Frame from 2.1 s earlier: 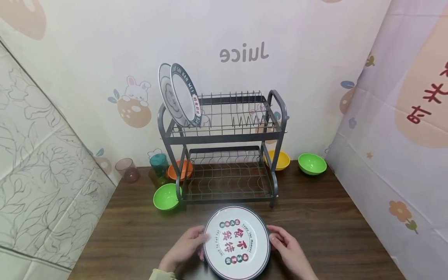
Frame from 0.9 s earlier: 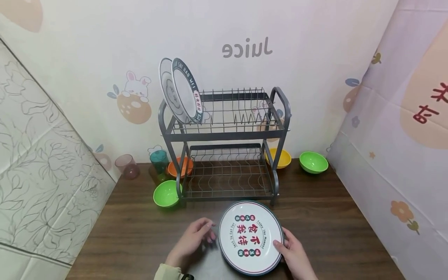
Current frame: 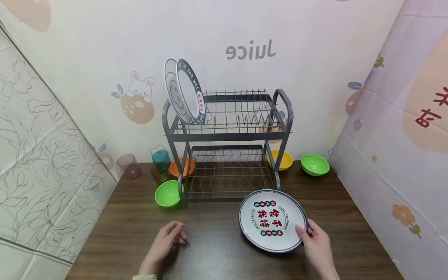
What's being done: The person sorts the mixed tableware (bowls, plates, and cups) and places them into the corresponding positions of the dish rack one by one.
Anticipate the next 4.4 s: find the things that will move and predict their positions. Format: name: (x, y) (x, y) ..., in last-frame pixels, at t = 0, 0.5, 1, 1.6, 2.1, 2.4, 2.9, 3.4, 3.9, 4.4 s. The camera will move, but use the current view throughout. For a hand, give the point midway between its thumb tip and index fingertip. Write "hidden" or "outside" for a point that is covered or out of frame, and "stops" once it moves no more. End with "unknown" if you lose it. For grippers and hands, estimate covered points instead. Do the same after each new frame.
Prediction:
white plate with red Chinese characters: (273, 221) (276, 213) (275, 207) (282, 180) (285, 149) (281, 128) (260, 96) (233, 97) (218, 99) (213, 94)
left hand: (190, 227) (199, 229) (211, 234) (218, 235) (209, 233) (205, 232) (201, 232) (199, 233) (201, 232) (203, 232)
right hand: (306, 223) (310, 214) (305, 203) (326, 179) (331, 142) (327, 116) (299, 81) (251, 84) (228, 92) (221, 97)

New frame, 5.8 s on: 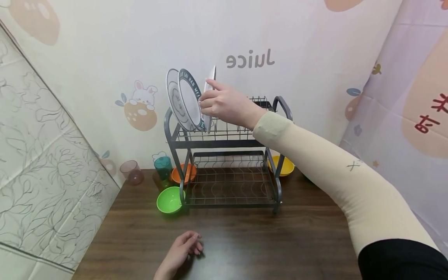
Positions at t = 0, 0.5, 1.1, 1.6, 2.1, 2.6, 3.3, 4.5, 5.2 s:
white plate with red Chinese characters: (209, 98) (210, 96) (202, 90) (202, 91) (203, 99) stops
left hand: (205, 239) (204, 239) (203, 239) (191, 235) (192, 233) (189, 232) (201, 234) (218, 244) (218, 243)
right hand: (213, 109) (213, 111) (208, 116) (206, 120) (217, 144) (242, 189) (279, 204) (322, 186) (323, 182)

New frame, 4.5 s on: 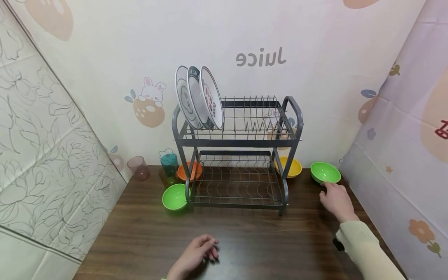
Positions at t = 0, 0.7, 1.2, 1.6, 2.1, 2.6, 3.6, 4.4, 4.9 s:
green plastic bowl: (326, 173) (326, 173) (325, 175) (322, 185) (310, 199) (291, 216) (246, 248) (245, 264) (239, 246)
left hand: (222, 244) (222, 243) (221, 242) (207, 235) (194, 231) (206, 232) (249, 250) (249, 264) (244, 256)
right hand: (331, 189) (331, 185) (328, 188) (322, 196) (320, 209) (306, 229) (261, 259) (262, 252) (270, 241)

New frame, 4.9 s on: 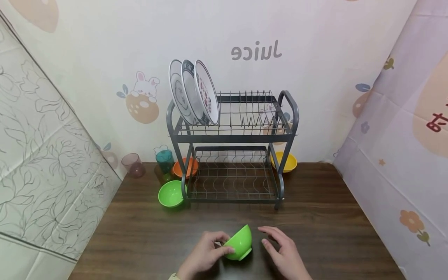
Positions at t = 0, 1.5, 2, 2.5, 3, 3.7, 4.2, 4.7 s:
green plastic bowl: (239, 243) (228, 233) (220, 226) (220, 217) (223, 210) (226, 217) (220, 219) (219, 221)
left hand: (241, 251) (228, 236) (221, 228) (219, 219) (221, 210) (232, 222) (229, 239) (221, 232)
right hand: (267, 236) (289, 232) (300, 229) (307, 228) stops

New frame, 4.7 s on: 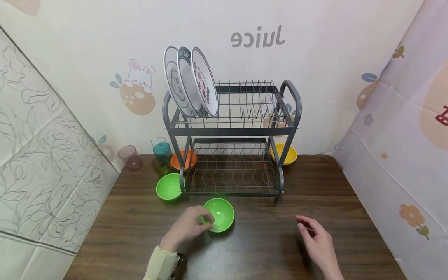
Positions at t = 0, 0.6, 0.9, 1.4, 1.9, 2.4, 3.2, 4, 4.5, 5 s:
translucent amber cup: (161, 166) (161, 166) (161, 166) (161, 166) (161, 166) (166, 170) (162, 169) (176, 191) (216, 211) (240, 218)
left hand: (220, 227) (174, 181) (170, 172) (174, 175) (172, 171) (172, 169) (165, 167) (178, 192) (209, 208) (228, 215)
right hand: (306, 221) (309, 220) (300, 222) (289, 226) (299, 221) (319, 219) (332, 219) (287, 225) (267, 228) (260, 221)

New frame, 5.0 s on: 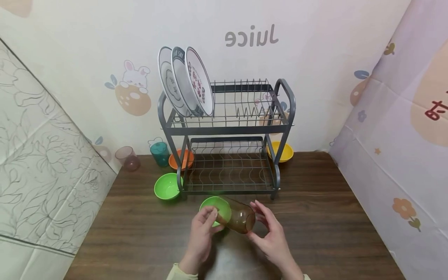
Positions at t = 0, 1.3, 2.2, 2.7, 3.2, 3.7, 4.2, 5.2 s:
translucent amber cup: (237, 215) (240, 201) (248, 145) (252, 142) stops
left hand: (225, 213) (231, 214) (217, 216) (217, 216) (216, 217) (214, 214) (189, 204) (157, 171)
right hand: (257, 218) (251, 198) (257, 140) (262, 140) (259, 137) (258, 138) (259, 154) (317, 201)

